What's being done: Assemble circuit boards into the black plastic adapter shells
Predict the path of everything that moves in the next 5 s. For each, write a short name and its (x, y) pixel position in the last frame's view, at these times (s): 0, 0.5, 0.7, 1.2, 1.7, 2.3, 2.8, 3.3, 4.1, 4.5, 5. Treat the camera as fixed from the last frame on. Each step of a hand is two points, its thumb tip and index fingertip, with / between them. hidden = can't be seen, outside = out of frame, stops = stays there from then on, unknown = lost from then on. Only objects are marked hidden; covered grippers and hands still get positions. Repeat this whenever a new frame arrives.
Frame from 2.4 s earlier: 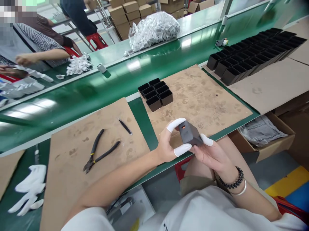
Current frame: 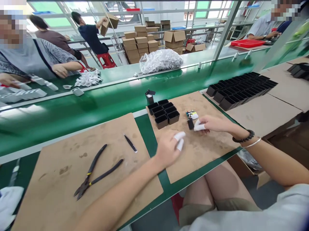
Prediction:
green circuit board with black plug cap: (193, 117) (193, 117) (193, 118) (196, 111) (212, 136) (220, 142) (225, 142) (211, 146) (206, 156) (203, 156) (200, 151)
black plastic adapter shell: (162, 121) (164, 122) (178, 133) (187, 144) (187, 143) (180, 145) (187, 148) (188, 144) (191, 149) (193, 152) (190, 148)
left hand: (180, 139)/(183, 134) (164, 125)/(165, 125) (177, 134)/(176, 133) (190, 159)/(188, 128) (192, 155)/(189, 134) (188, 152)/(178, 140) (191, 167)/(181, 150) (190, 157)/(189, 137) (196, 160)/(196, 139) (198, 161)/(198, 142) (193, 156)/(196, 140)
right hand: (196, 127)/(198, 129) (203, 120)/(196, 119) (200, 121)/(195, 118) (196, 115)/(193, 115) (206, 144)/(209, 131) (217, 149)/(217, 139) (222, 148)/(220, 138) (203, 156)/(211, 140) (198, 169)/(208, 150) (198, 170)/(206, 153) (195, 162)/(202, 148)

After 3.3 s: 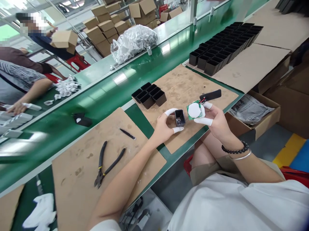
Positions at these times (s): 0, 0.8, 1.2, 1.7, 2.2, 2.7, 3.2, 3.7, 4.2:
green circuit board with black plug cap: (195, 110) (191, 120) (191, 121) (187, 118) (183, 120) (186, 122) (183, 119) (180, 120) (182, 121)
black plastic adapter shell: (179, 118) (180, 119) (181, 122) (178, 119) (177, 120) (182, 125) stops
left hand: (184, 128)/(178, 111) (187, 128)/(182, 109) (189, 128)/(184, 111) (183, 125)/(181, 109) (178, 124)/(179, 110) (187, 134)/(183, 116) (186, 132)/(180, 116) (186, 131)/(180, 118) (185, 131)/(179, 119)
right hand: (191, 121)/(197, 106) (187, 133)/(191, 113) (186, 133)/(190, 116) (184, 128)/(185, 114) (183, 125)/(181, 112) (196, 109)/(194, 101) (189, 122)/(181, 118) (184, 124)/(177, 120) (188, 126)/(180, 126)

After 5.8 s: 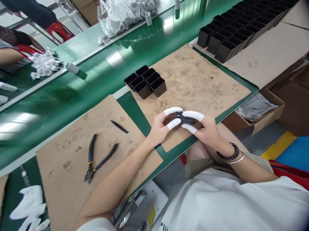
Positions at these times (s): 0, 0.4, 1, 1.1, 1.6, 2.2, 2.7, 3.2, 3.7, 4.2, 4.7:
green circuit board with black plug cap: (184, 118) (184, 118) (188, 109) (189, 108) (186, 128) (180, 134) (177, 129) (177, 130) (185, 113) hidden hidden
black plastic adapter shell: (182, 119) (180, 119) (185, 111) (184, 112) (180, 128) (176, 131) (176, 128) (175, 129) (176, 115) (172, 118) (175, 119)
left hand: (181, 120)/(182, 111) (182, 119)/(182, 111) (180, 121)/(174, 103) (188, 127)/(178, 104) (186, 142)/(188, 119) (180, 150)/(189, 127) (178, 144)/(186, 120) (178, 143)/(184, 122) (183, 130)/(178, 108) (187, 126)/(169, 105) (187, 131)/(171, 106)
right hand: (183, 124)/(179, 115) (185, 123)/(179, 118) (186, 114)/(185, 109) (184, 115)/(185, 109) (182, 114)/(188, 121) (190, 126)/(185, 126) (185, 121)/(186, 129) (185, 123)/(185, 130) (190, 108)/(188, 109) (180, 125)/(170, 108) (170, 134)/(165, 121)

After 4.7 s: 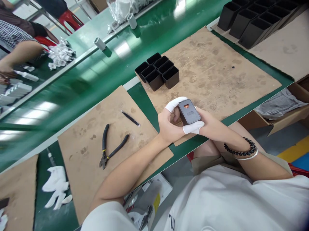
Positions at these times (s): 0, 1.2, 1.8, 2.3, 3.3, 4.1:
green circuit board with black plug cap: hidden hidden (140, 31) (11, 106) stops
black plastic adapter shell: (189, 113) (149, 22) (144, 40) (27, 109) stops
left hand: (205, 126)/(187, 98) (187, 116)/(193, 106) (188, 116)/(195, 110) (193, 114)/(184, 121) (187, 109)/(193, 112) (187, 111)/(194, 112)
right hand: (183, 128)/(178, 115) (157, 47)/(153, 26) (150, 40)/(150, 40) (149, 44)/(148, 43) (148, 41)/(146, 40) (137, 77)/(134, 78)

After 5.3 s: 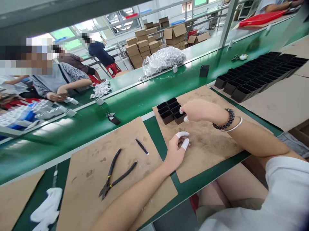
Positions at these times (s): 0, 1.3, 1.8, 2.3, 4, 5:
black plastic adapter shell: (180, 117) (184, 129) (185, 127) (188, 130) (191, 132) (187, 134)
green circuit board with black plug cap: (241, 58) (241, 58) (241, 58) (241, 58) (200, 77) (212, 124)
left hand: (189, 140)/(189, 136) (187, 138)/(177, 126) (189, 131)/(186, 124) (186, 143)/(180, 126) (185, 136)/(182, 128) (189, 140)/(188, 134)
right hand: (185, 118)/(186, 119) (187, 115)/(176, 113) unknown

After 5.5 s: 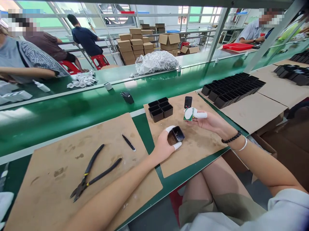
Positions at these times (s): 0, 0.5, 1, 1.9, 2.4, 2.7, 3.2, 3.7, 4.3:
black plastic adapter shell: (177, 135) (173, 131) (170, 130) (170, 131) stops
green circuit board with black plug cap: (189, 114) (181, 125) (178, 131) stops
left hand: (180, 142)/(177, 127) (176, 138)/(172, 122) (176, 138)/(172, 121) (176, 138)/(173, 122) stops
right hand: (191, 116)/(187, 114) (179, 134)/(176, 118) (176, 140)/(175, 125) (176, 142)/(175, 126) (175, 142)/(173, 127) (175, 143)/(174, 126) (175, 143)/(172, 127) (174, 142)/(173, 128) (184, 126)/(181, 122)

